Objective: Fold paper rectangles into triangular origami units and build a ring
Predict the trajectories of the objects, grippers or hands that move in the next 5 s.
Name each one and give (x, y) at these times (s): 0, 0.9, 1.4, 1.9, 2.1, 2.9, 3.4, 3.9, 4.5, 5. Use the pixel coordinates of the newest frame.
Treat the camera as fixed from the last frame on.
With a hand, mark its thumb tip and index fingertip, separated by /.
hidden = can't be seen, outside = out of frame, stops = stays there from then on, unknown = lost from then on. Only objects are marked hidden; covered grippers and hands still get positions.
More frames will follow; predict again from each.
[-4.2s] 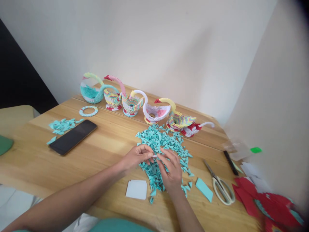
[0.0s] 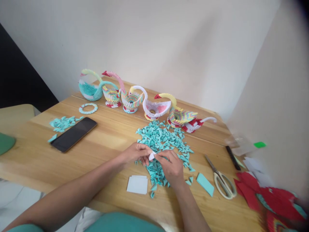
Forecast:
small white folded paper: (152, 156) (153, 158) (153, 157) (153, 160) (154, 161) (156, 158) (155, 151) stops
left hand: (153, 152)/(152, 156) (156, 155)/(153, 158) (155, 155)/(154, 157) (154, 156)/(153, 159) (157, 157)/(153, 160) (156, 154)/(152, 158) (156, 156)/(151, 157) (156, 152)/(152, 158) stops
right hand: (160, 156)/(153, 157) (157, 154)/(157, 160) (157, 153)/(158, 161) (156, 155)/(156, 159) (156, 156)/(157, 162) (161, 152)/(159, 160) (158, 153)/(157, 158) (158, 153)/(158, 157) (158, 154)/(159, 156) (157, 154)/(157, 151)

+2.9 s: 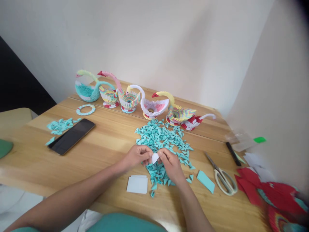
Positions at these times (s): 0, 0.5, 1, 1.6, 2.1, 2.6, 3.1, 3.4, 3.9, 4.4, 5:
small white folded paper: (155, 158) (154, 151) (153, 149) (154, 150) (154, 150) (154, 150) (154, 150) (155, 153) (153, 153) (153, 154) (152, 155)
right hand: (159, 152)/(159, 159) (157, 152)/(156, 157) (157, 153)/(157, 157) (157, 153)/(158, 156) (156, 153)/(156, 151) (157, 153)/(158, 157) (158, 151)/(156, 148) (157, 153)/(156, 157) (160, 152)/(157, 148) (160, 150)/(156, 155) (156, 154)/(155, 156)

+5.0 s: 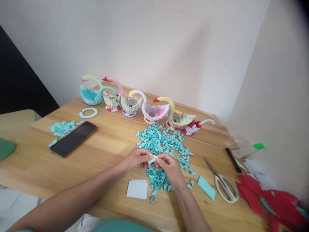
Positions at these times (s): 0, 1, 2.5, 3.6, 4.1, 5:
left hand: (155, 156)/(150, 162) (155, 157)/(150, 163) (155, 163)/(154, 166) stops

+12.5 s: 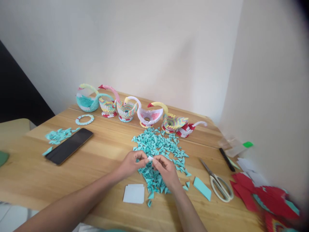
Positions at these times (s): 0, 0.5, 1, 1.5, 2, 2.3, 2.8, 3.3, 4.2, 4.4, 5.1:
right hand: (153, 159)/(152, 164) (152, 159)/(150, 162) (152, 160)/(150, 162) (151, 159)/(149, 158) (152, 159)/(150, 155) (153, 158)/(151, 157) (152, 159)/(152, 153) (151, 162)/(146, 158) (151, 159)/(150, 160) stops

